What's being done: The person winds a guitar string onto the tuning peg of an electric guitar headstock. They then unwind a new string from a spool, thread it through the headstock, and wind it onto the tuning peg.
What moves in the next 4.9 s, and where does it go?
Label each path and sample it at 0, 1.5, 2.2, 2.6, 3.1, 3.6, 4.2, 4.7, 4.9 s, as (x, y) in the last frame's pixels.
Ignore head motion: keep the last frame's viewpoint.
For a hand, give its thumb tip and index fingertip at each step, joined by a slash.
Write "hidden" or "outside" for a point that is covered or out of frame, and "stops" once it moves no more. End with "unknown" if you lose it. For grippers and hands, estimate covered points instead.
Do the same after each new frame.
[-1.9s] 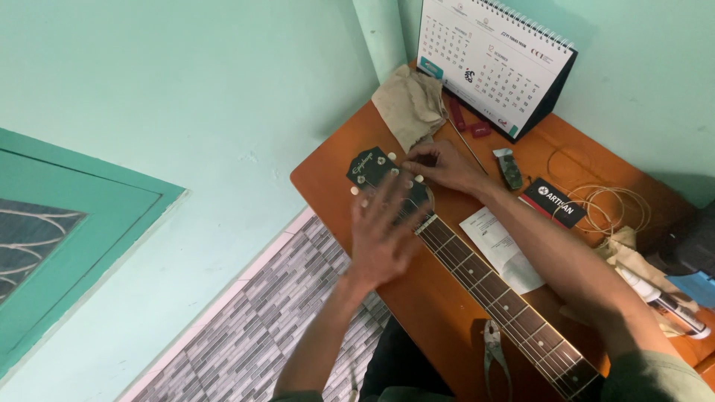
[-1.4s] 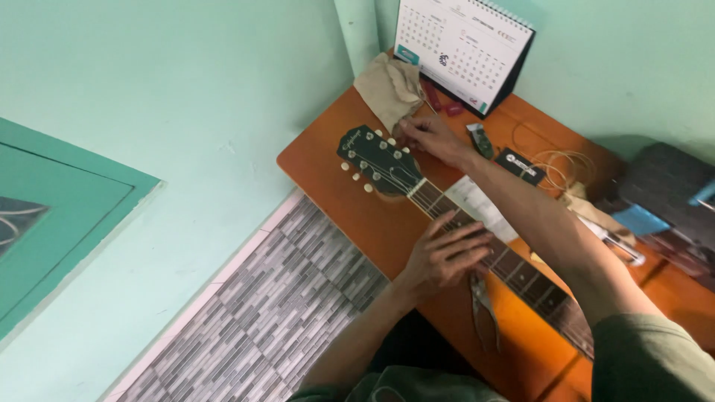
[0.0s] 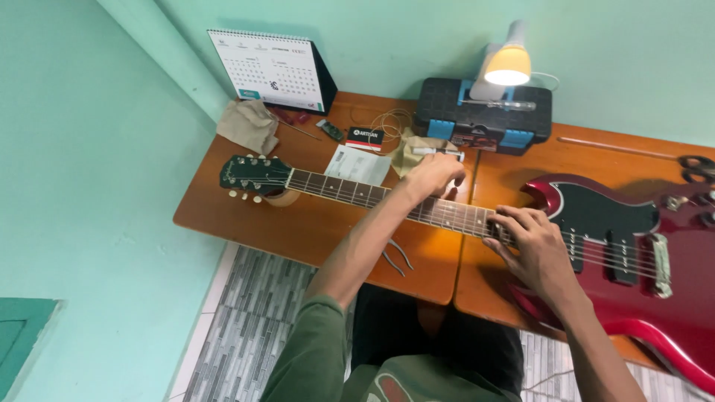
thin silver guitar string: hidden (484, 157) (497, 120) (503, 128) (504, 126) (500, 129) (497, 129) (479, 133) (484, 142)
coiled brass guitar string: (389, 123) (389, 123) (461, 116) (471, 182) stops
left hand: (450, 185)/(457, 186) (386, 108)/(367, 105) (451, 104)/(456, 115) (464, 126)/(469, 132) (466, 126)/(470, 130) (469, 126)/(472, 127) (469, 123)/(477, 129) (464, 127)/(473, 137) (468, 135)/(473, 143)
right hand: (490, 245)/(490, 218) (484, 157)/(481, 155) (515, 142)/(503, 145) (516, 146)/(501, 147) (518, 144)/(502, 144) (515, 145)/(500, 147) (515, 148)/(499, 150) (487, 157)/(473, 162) (488, 151)/(474, 152)

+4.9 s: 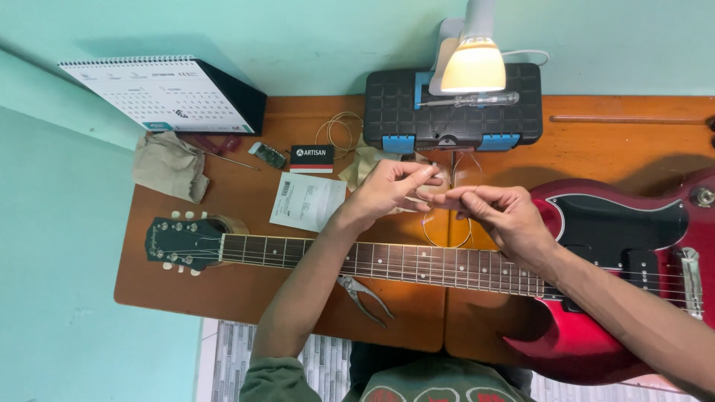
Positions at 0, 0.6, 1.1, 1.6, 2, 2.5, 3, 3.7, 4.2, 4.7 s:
thin silver guitar string: (456, 175) (461, 165) (459, 170) (458, 174) (459, 177) (452, 190) (454, 194) (454, 193) (448, 191) (445, 191)
left hand: (433, 169)/(443, 168) (441, 185)/(443, 182) (437, 180)/(441, 180) (438, 183)/(444, 185) (430, 178)/(439, 157) (444, 195)/(460, 180) (445, 180)/(461, 169) (446, 191)/(461, 169) (443, 181)/(453, 163) (438, 177)/(446, 161)
right hand: (462, 193)/(444, 192) (476, 179)/(454, 178) (473, 181)/(449, 183) (480, 187)/(453, 193) (473, 185)/(480, 200) (450, 225)/(450, 195) (459, 207)/(448, 210) (459, 203)/(454, 200) (465, 195)/(449, 210) (456, 217)/(449, 202)

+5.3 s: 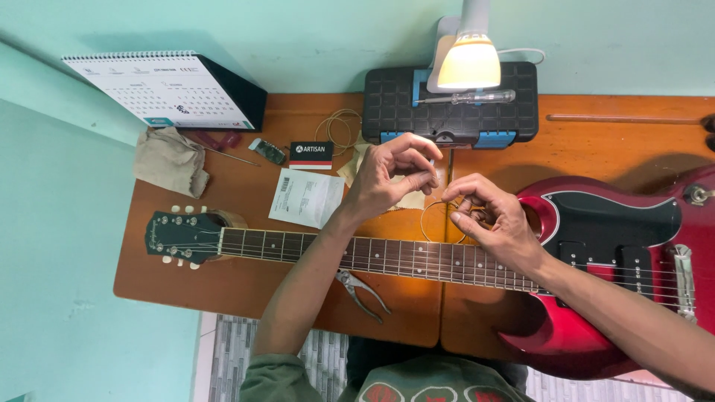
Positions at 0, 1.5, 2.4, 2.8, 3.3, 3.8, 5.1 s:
thin silver guitar string: (442, 188) (444, 182) (442, 161) (431, 186) (450, 190) (401, 192) (496, 224)
left hand: (434, 176)/(443, 161) (449, 186)/(443, 126) (381, 169)/(385, 147) (381, 185)/(373, 156) (407, 189)/(412, 178) (339, 187)/(344, 179) (348, 170)/(352, 152)
right hand: (453, 214)/(445, 200) (468, 187)/(451, 182) (507, 173)/(468, 168) (540, 191)/(494, 194) (529, 199)/(501, 208) (455, 184)/(457, 198) (660, 282)/(660, 278)

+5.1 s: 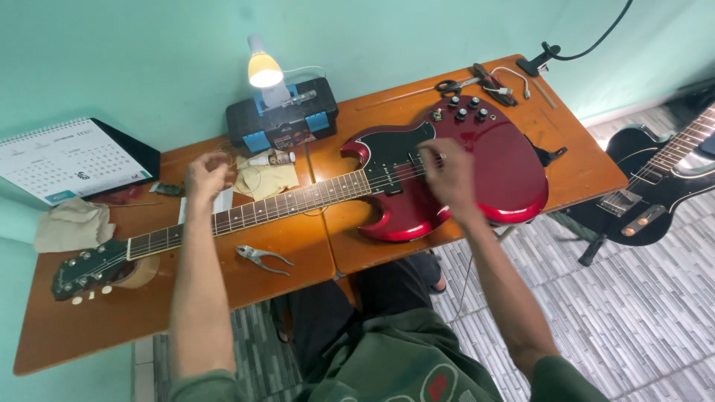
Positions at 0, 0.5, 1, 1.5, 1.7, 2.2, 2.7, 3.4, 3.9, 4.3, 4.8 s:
thin silver guitar string: (330, 162) (353, 161) (377, 124) (444, 110) (452, 99) (492, 89) (303, 155) (22, 254) (29, 252) (9, 230) (73, 251)
left hand: (224, 168)/(224, 155) (257, 177)/(257, 169) (255, 176)/(256, 165) (447, 119)/(412, 48) (439, 91)/(457, 93) (467, 104)/(486, 85) (36, 177)/(59, 165) (174, 218)/(175, 212) (35, 260)/(49, 249) (3, 232)/(14, 225) (66, 267)/(76, 269)
right hand: (421, 152)/(417, 148) (451, 149)/(449, 140) (501, 78)/(498, 86) (444, 85)/(444, 100) (492, 161)/(475, 124) (500, 91)/(494, 102) (300, 84)/(303, 93) outside/(21, 255) (19, 244)/(14, 244) outside (79, 237)/(86, 236)

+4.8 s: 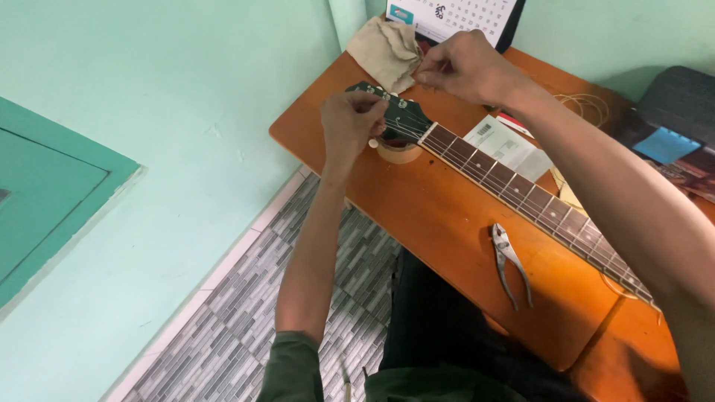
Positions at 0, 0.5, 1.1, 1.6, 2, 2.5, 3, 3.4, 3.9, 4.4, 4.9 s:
thin silver guitar string: (402, 89) (384, 96) (382, 109) (382, 110) (385, 111) (388, 110) (388, 109) (388, 110) (388, 109) (394, 110) (400, 100)
left hand: (386, 100)/(388, 108) (379, 96)/(384, 101) (377, 110)/(382, 114) (376, 112)/(381, 114) (379, 112)/(383, 113) (382, 114)/(385, 113) (384, 111)/(387, 112) (385, 111)/(387, 111) (382, 113)/(387, 112) (392, 114)/(394, 114) (400, 105)/(396, 117)
right hand: (418, 81)/(421, 85) (389, 96)/(386, 93) (389, 98)/(383, 103) (394, 95)/(384, 105) (397, 94)/(388, 106) (396, 96)/(388, 105) (398, 93)/(390, 105) (397, 95)/(388, 106) (399, 91)/(389, 106) (401, 93)/(397, 107) (410, 104)/(403, 97)

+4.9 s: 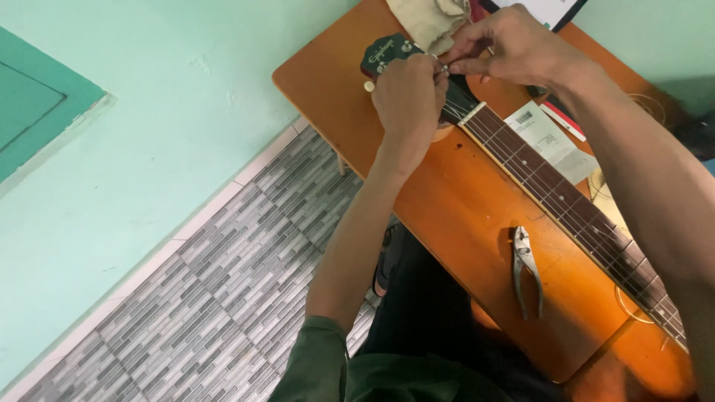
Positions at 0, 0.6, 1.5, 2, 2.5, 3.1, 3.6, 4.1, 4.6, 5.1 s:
thin silver guitar string: (444, 67) (435, 72) (445, 67) (465, 61) (471, 58) (469, 60) (468, 58) stops
left hand: (442, 74)/(435, 87) (430, 77)/(425, 89) (432, 79)/(437, 83) (430, 47)/(441, 44) (469, 58)/(468, 62) (469, 59)/(473, 56) (467, 58)/(472, 53) (466, 57)/(468, 59) (463, 54)/(468, 50) (465, 52)/(469, 48)
right hand: (455, 74)/(448, 64) (444, 69)/(435, 70) (456, 81)/(458, 68) (505, 58)/(507, 56) (490, 68)/(513, 87) (662, 297)/(665, 280) (628, 245)/(619, 251) (527, 124)/(530, 122) (447, 79)/(447, 72) (460, 75)/(457, 69)

